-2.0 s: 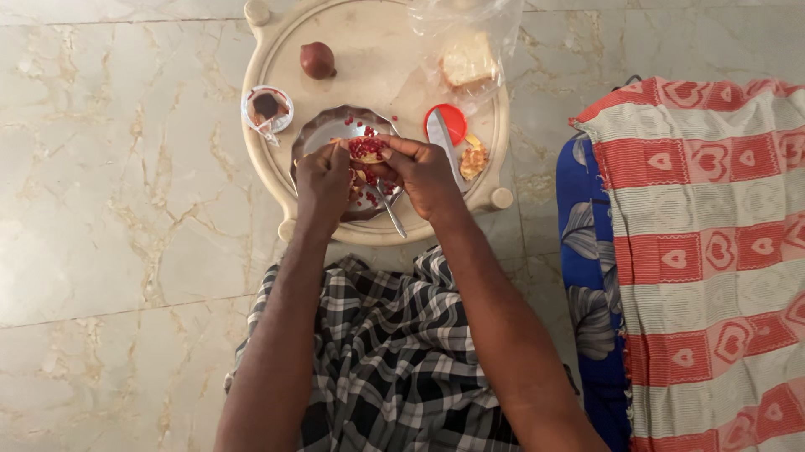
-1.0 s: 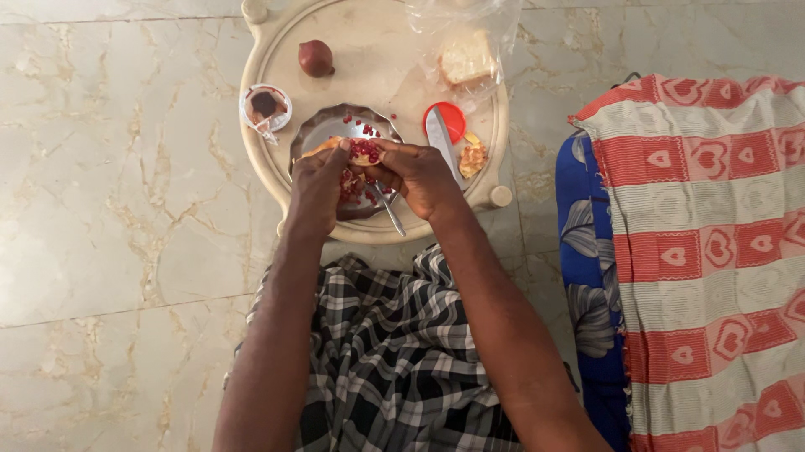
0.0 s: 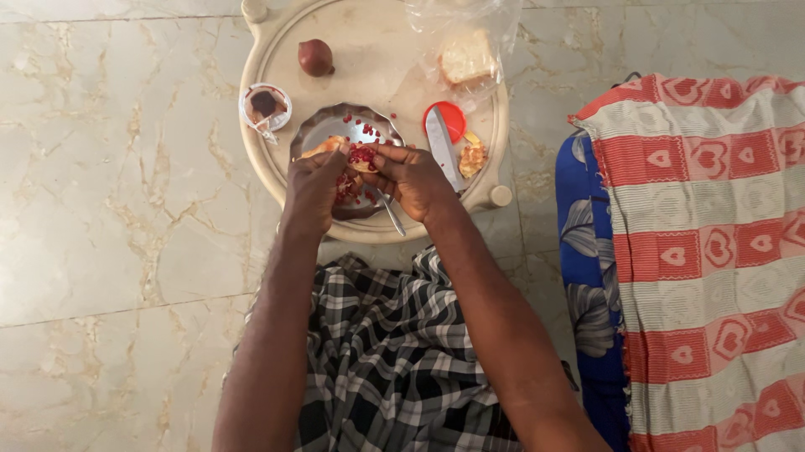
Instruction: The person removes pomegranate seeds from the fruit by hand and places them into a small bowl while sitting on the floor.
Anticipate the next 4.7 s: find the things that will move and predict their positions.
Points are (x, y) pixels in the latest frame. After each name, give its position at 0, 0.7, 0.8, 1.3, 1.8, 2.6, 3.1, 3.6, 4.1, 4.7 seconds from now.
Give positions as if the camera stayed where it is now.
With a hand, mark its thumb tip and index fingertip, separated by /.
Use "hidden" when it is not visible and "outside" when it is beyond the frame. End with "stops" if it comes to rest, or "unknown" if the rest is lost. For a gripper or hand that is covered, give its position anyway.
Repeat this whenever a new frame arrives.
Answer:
left hand: (342, 144)/(353, 169) (346, 145)/(358, 162) (347, 146)/(360, 158) (354, 149)/(362, 161) (356, 151)/(362, 157) (361, 151)/(362, 157) (362, 152)/(364, 161) (351, 143)/(358, 156) (357, 149)/(353, 144) (356, 148)/(352, 146)
right hand: (377, 159)/(365, 150) (380, 154)/(371, 145) (381, 153)/(383, 148) (380, 160)/(374, 150) (370, 173)/(363, 149) (373, 156)/(360, 153) (376, 160)/(361, 153) (378, 155)/(367, 150) (379, 152)/(368, 144) (384, 149)/(371, 143)

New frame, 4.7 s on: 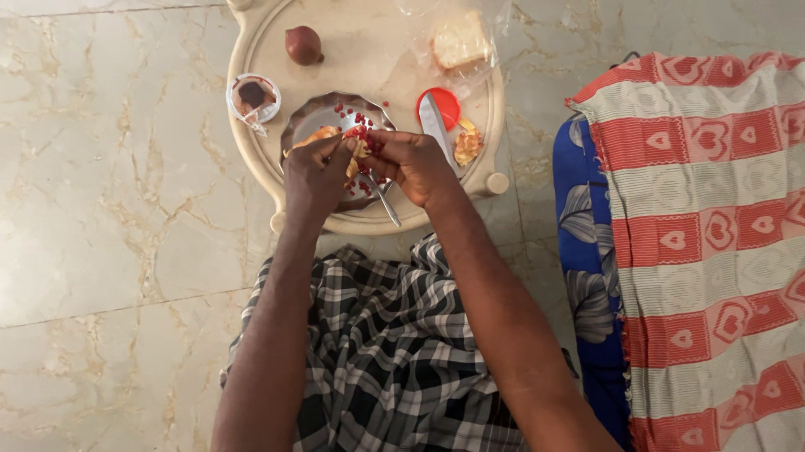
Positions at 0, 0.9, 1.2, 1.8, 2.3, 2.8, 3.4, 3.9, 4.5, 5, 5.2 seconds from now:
left hand: (351, 141)/(347, 138) (329, 130)/(345, 134) (330, 131)/(346, 135) (348, 148)/(353, 141) (351, 154)/(352, 142) (364, 161)/(355, 136) (362, 159)/(359, 139) (356, 164)/(353, 135) (349, 161)/(352, 143) (357, 162)/(363, 149) (348, 162)/(353, 147)
right hand: (380, 142)/(367, 135) (394, 143)/(380, 117) (385, 132)/(382, 111) (367, 150)/(367, 125) (369, 148)/(363, 130) (366, 156)/(363, 143) (370, 159)/(363, 146) (374, 155)/(365, 143) (376, 146)/(365, 143) stops

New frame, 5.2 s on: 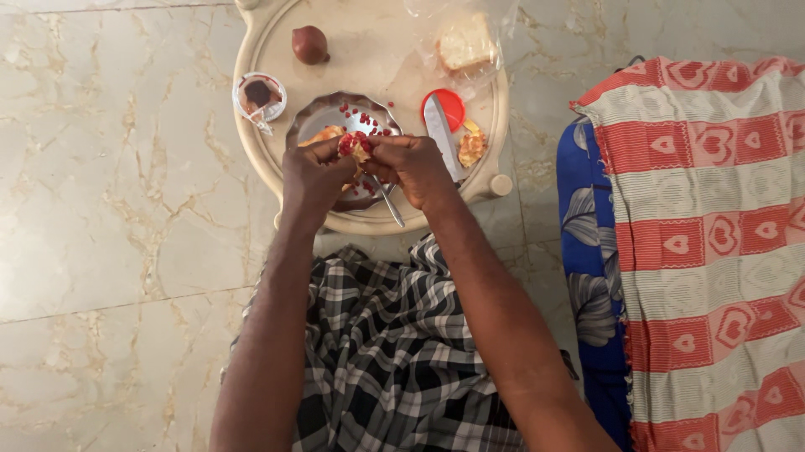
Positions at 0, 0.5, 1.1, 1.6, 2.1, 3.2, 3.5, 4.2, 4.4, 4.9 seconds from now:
pomegranate segment with pale yellow pith: (355, 147) (354, 149) (348, 144) (337, 139) (344, 140) (346, 146) (343, 142) (342, 147) (347, 150) (351, 152)
left hand: (351, 160)/(356, 145) (353, 160)/(357, 146) (342, 158)/(346, 140) (333, 149)/(342, 137) (341, 154)/(351, 140) (342, 156)/(339, 131) (351, 151)/(350, 149) (349, 155)/(349, 155) (353, 159)/(353, 157) (356, 165)/(357, 161)
right hand: (377, 147)/(367, 142) (376, 144)/(366, 143) (375, 141)/(369, 138) (397, 130)/(382, 125) (388, 144)/(374, 126) (370, 145)/(358, 140) (368, 143)/(360, 135) (367, 149)/(360, 145) (364, 152)/(360, 148) (373, 152)/(364, 151)

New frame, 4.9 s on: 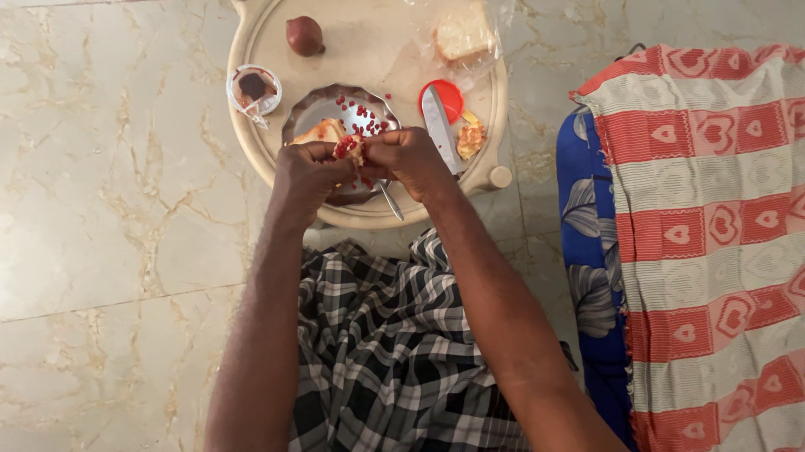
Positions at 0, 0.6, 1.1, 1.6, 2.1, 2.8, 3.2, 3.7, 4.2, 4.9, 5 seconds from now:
pomegranate segment with pale yellow pith: (348, 149) (341, 142) (337, 136) (340, 137) (345, 129) (351, 128) (353, 137) (349, 139) (348, 141) (349, 145) (349, 147)
left hand: (353, 163)/(354, 159) (343, 154)/(345, 149) (340, 147)/(341, 139) (338, 151)/(341, 136) (348, 146)/(339, 124) (346, 142)/(342, 130) (350, 148)/(342, 135) (345, 146)/(338, 133) (337, 149)/(333, 130) stops
right hand: (370, 149)/(361, 149) (362, 142)/(358, 137) (385, 148)/(370, 118) (370, 132)/(361, 120) (366, 136)/(361, 115) (359, 145)/(352, 121) (364, 137)/(357, 124) (366, 139)/(357, 127) (371, 130)/(359, 130) (371, 134)/(361, 138) (370, 133)/(360, 139)

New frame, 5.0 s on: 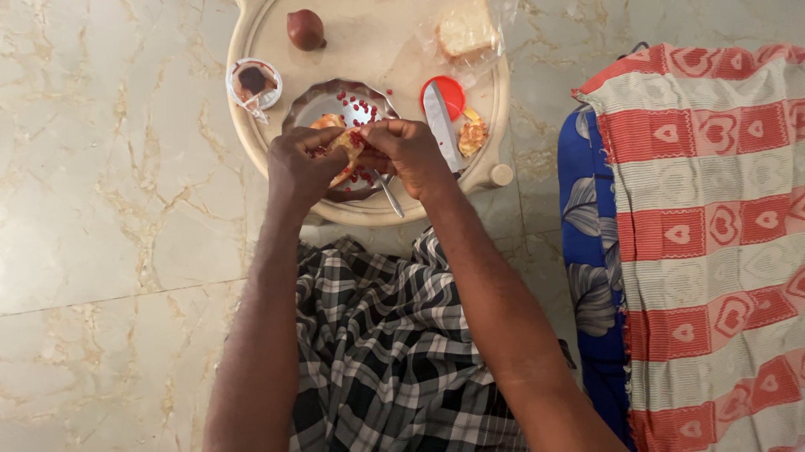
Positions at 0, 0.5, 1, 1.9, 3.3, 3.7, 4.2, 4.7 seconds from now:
pomegranate segment with pale yellow pith: (348, 143) (353, 146) (352, 146) (350, 146) (340, 129) (330, 129) (327, 129) (343, 138)
left hand: (341, 149)/(339, 125) (349, 156)/(344, 133) (346, 150)/(345, 130) (351, 154)/(346, 127) (328, 137)/(328, 118) (319, 132)/(323, 119) (317, 134)/(325, 123) (331, 142)/(338, 132)
right hand: (370, 129)/(359, 135) (366, 137)/(362, 139) (374, 133)/(365, 137) (367, 132)/(359, 134) (385, 126)/(372, 122) (391, 115)/(374, 109) (402, 117)/(388, 98) (355, 132)/(348, 130)

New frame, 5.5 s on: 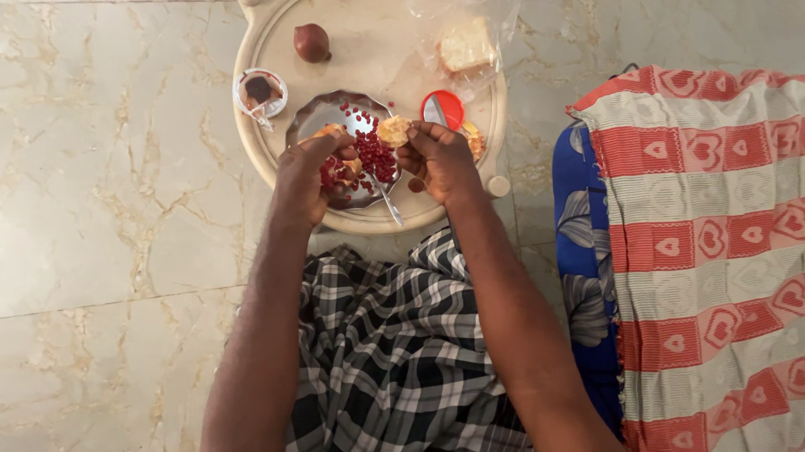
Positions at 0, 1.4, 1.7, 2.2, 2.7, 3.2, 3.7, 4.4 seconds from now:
pomegranate segment with pale yellow pith: (394, 131) hidden (467, 125) stops
pomegranate chunk full of red seeds: (333, 172) (323, 157) (330, 152) (346, 137) (346, 138) (345, 138) (349, 143) (352, 140)
left hand: (329, 137)/(346, 141) (294, 124)/(324, 122) (301, 126)/(327, 116) (322, 128)/(346, 115) (321, 128)/(344, 122) (325, 128)/(342, 125) (335, 125)/(337, 129) (331, 131)/(347, 123)
right hand: (411, 128)/(407, 129) (425, 129)/(427, 124) (345, 175)/(341, 148) (369, 142)/(362, 129) (368, 139)/(359, 129) (370, 141)/(360, 134) (362, 141)/(356, 134) (381, 150)/(370, 129)

